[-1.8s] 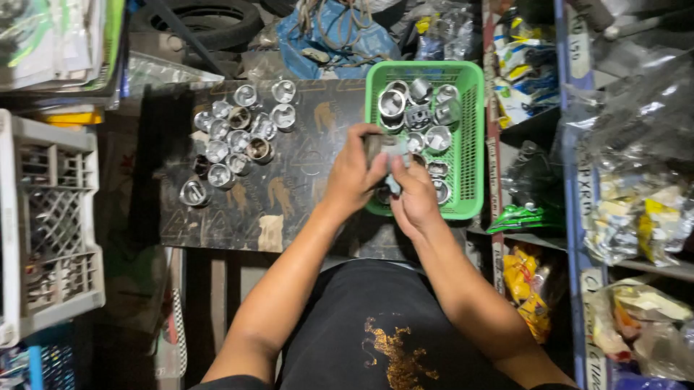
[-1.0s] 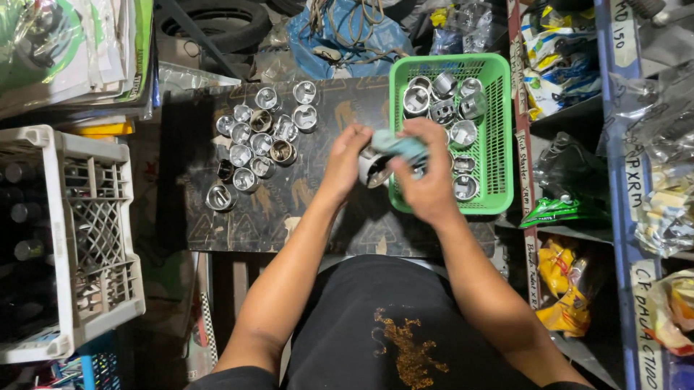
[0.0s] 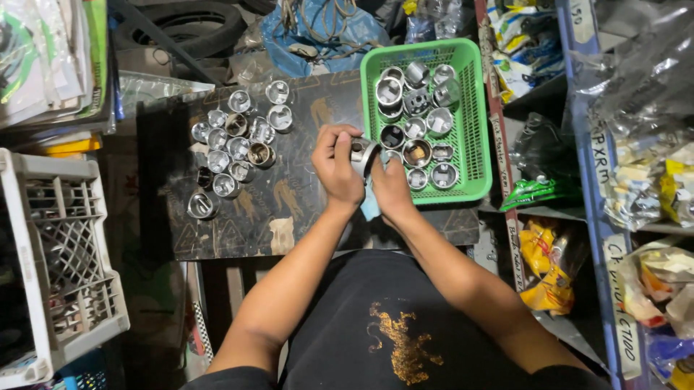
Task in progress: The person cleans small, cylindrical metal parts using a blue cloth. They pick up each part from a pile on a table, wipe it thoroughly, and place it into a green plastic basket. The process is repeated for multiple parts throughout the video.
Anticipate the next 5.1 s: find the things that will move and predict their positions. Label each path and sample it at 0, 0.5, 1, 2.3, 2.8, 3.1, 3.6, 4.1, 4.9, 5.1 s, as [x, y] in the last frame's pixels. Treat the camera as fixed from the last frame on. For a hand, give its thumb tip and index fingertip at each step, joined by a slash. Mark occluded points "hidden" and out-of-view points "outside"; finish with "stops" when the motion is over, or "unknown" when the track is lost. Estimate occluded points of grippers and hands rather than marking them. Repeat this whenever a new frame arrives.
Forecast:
light blue cloth: [374, 192] [403, 197] [429, 177] [402, 153] [302, 193] [276, 164] [281, 192] [334, 118] [350, 150] [341, 132]
metal piston with dark brown crown: [363, 156] [384, 141] [403, 152] [402, 122] stops
tarnished metal piston with brown interior: [260, 155] [260, 155] [260, 155] [260, 155] [260, 155] [260, 150] [262, 170] [295, 161] [342, 152] [329, 148]
left hand: [345, 133]/[361, 135] [369, 124]/[380, 125] [422, 152]/[414, 139] [379, 141]/[386, 138] [277, 184]/[286, 178] [265, 197]/[275, 191] [252, 179]/[258, 179] [278, 145]/[293, 143] [331, 136]/[342, 141] [313, 131]/[329, 132]
right hand: [373, 152]/[367, 170] [403, 152]/[393, 178] [435, 150]/[427, 144] [410, 125]/[408, 120] [288, 176]/[281, 163] [272, 170]/[264, 150] [263, 180]/[264, 178] [339, 122]/[340, 86] [334, 178]/[338, 171] [347, 143]/[347, 139]

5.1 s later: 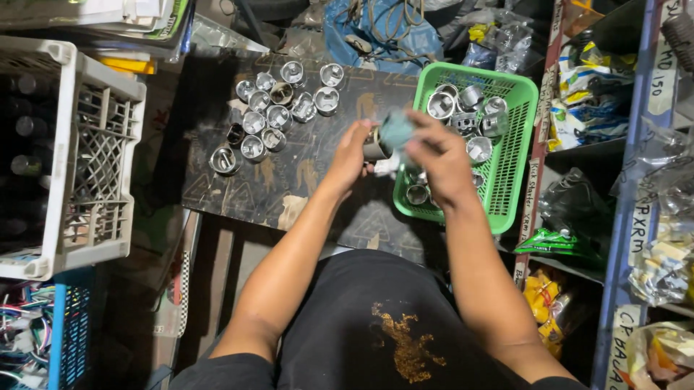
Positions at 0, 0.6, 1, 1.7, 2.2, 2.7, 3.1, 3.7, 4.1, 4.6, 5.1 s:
light blue cloth: [398, 132] [365, 115] [341, 119] [340, 159] [377, 197] [408, 192] [438, 170] [405, 177] [394, 175] [446, 177] [447, 177]
tarnished metal piston with brown interior: [375, 144] [357, 144] [338, 146] [325, 144] [377, 181] [406, 178] [411, 164] [388, 148] [381, 140] [406, 141] [426, 150]
left hand: [365, 123]/[378, 129] [347, 117]/[359, 123] [332, 115]/[338, 124] [322, 117]/[339, 124] [388, 159]/[380, 169] [409, 150]/[406, 165] [401, 140]/[415, 145] [408, 173]/[386, 131] [389, 143]/[389, 125] [411, 163]/[402, 110] [442, 158]/[440, 133]
right hand: [401, 144]/[400, 141] [369, 140]/[363, 145] [326, 148]/[350, 104] [342, 165]/[345, 150] [377, 174]/[400, 175] [415, 185]/[409, 161] [441, 160]/[446, 147] [392, 158]/[400, 158] [384, 163]/[393, 164] [452, 159]/[462, 151] [441, 164]/[458, 171]

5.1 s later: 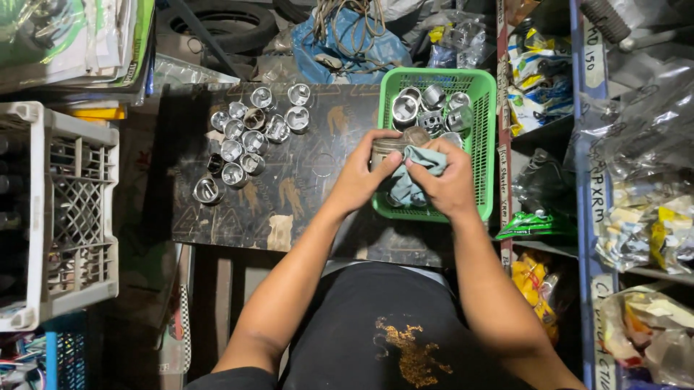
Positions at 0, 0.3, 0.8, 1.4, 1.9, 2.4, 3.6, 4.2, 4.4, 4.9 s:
light blue cloth: [414, 175] [419, 178] [393, 177] [373, 173] [431, 169] [422, 192] [351, 176] [370, 165] [377, 157] [425, 186]
tarnished metal piston with brown interior: [387, 153] [393, 151] [367, 145] [346, 142] [371, 148] [393, 165] [298, 160] [316, 158] [328, 159] [360, 164]
left hand: [402, 158]/[399, 134] [408, 149]/[403, 133] [381, 143]/[378, 130] [357, 141]/[359, 129] [369, 138]/[378, 126] [405, 160]/[403, 148] [291, 146]/[306, 135] [333, 184]/[314, 120] [346, 188]/[330, 124] [376, 187]/[370, 138]
right hand: [406, 164]/[424, 169] [411, 166]/[427, 167] [380, 163]/[398, 167] [366, 163]/[382, 164] [422, 156]/[435, 148] [412, 186]/[438, 182] [355, 154]/[368, 154] [366, 145]/[374, 140] [372, 142]/[378, 139] [446, 155]/[443, 144]

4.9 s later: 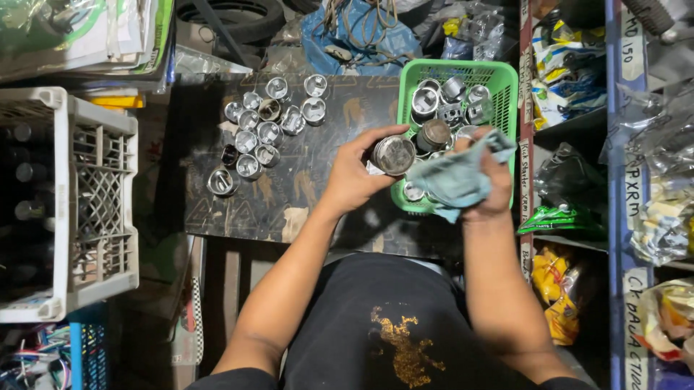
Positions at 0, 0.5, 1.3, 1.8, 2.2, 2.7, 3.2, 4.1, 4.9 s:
light blue cloth: [458, 178] [432, 170] [419, 174] [379, 184] [370, 175] [437, 144] [415, 163] [459, 147] [457, 144]
tarnished metal piston with brown interior: [393, 155] [415, 151] [389, 153] [374, 154] [361, 153] [345, 151] [385, 153] [392, 154] [410, 162]
left hand: [408, 178]/[404, 128] [429, 167]/[430, 125] [418, 180]/[419, 126] [392, 167]/[385, 120] [375, 195]/[375, 133] [369, 176]/[342, 112] [403, 177]/[389, 106] [407, 167]/[404, 128] [431, 187]/[424, 137]
right hand: [482, 145]/[477, 135] [414, 157]/[436, 158] [402, 153]/[410, 144] [381, 160]/[386, 133] [379, 137]/[374, 137] [467, 129]/[466, 123] [392, 147]/[407, 109] [457, 125]/[452, 120] [447, 120]/[440, 123]

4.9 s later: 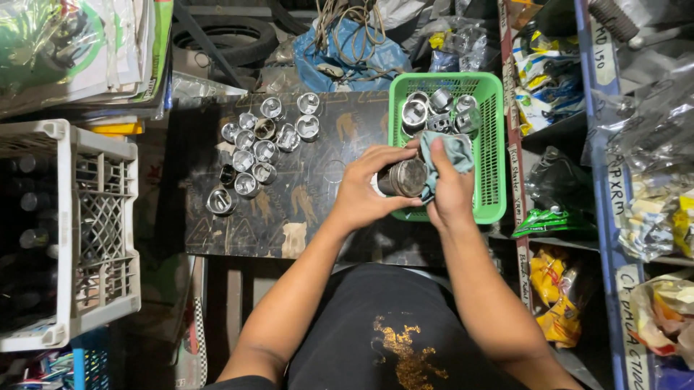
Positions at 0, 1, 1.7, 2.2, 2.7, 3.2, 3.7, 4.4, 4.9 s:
light blue cloth: [447, 159] [457, 175] [439, 166] [378, 178] [395, 159] [393, 152] [403, 154] [405, 158] [424, 158]
tarnished metal piston with brown interior: [402, 179] [423, 174] [411, 171] [361, 160] [353, 151] [365, 151] [367, 138] [373, 162] [374, 142]
left hand: [424, 203]/[414, 154] [412, 142]/[428, 144] [406, 144]/[416, 150] [343, 133]/[364, 144] [359, 154]/[356, 133] [368, 153]/[370, 129] [372, 148]/[364, 119] [387, 167]/[379, 143] [364, 130]/[370, 125]
right hand: [436, 137]/[429, 140] [431, 167]/[429, 139] [421, 152]/[430, 156] [344, 176]/[369, 177] [400, 130]/[409, 129] [373, 143]/[370, 126] [381, 148]/[383, 116] [390, 137]/[393, 133] [456, 121]/[418, 114]

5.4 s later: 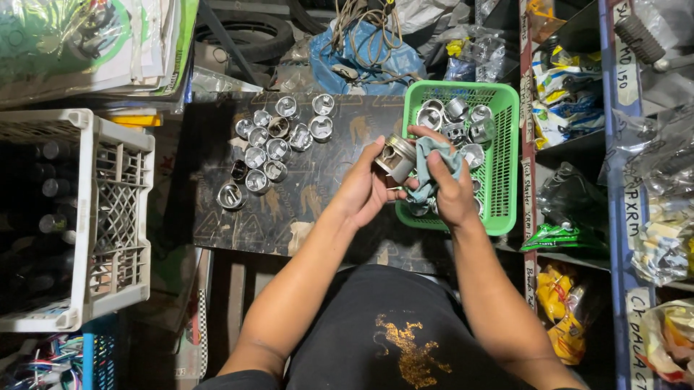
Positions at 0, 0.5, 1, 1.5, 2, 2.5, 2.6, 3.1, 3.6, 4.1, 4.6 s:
light blue cloth: [435, 167] [435, 161] [457, 160] [431, 158] [413, 199] [458, 219] [463, 215] [472, 211] [395, 213] [288, 223] [269, 224]
tarnished metal piston with brown interior: [396, 159] [409, 183] [399, 157] [400, 175] [392, 172] [452, 165] [464, 161] [472, 162] [469, 156] stops
left hand: [381, 137]/[405, 149] [408, 157]/[412, 166] [414, 165]/[399, 135] [400, 198]/[394, 160] [394, 179]/[389, 153] [464, 178]/[463, 145] [479, 171]/[484, 140] [477, 174]/[487, 139] [388, 179]/[391, 168] [260, 211]/[258, 205] [220, 202]/[214, 190]
right hand: [433, 151]/[417, 129] [410, 152]/[427, 155] [496, 146]/[464, 131] [423, 143]/[398, 147] [403, 188]/[426, 165] [458, 183]/[459, 179] [469, 179]/[469, 175] [476, 173]/[487, 164] [393, 178]/[393, 170] [263, 208]/[262, 195] [249, 208]/[247, 201]

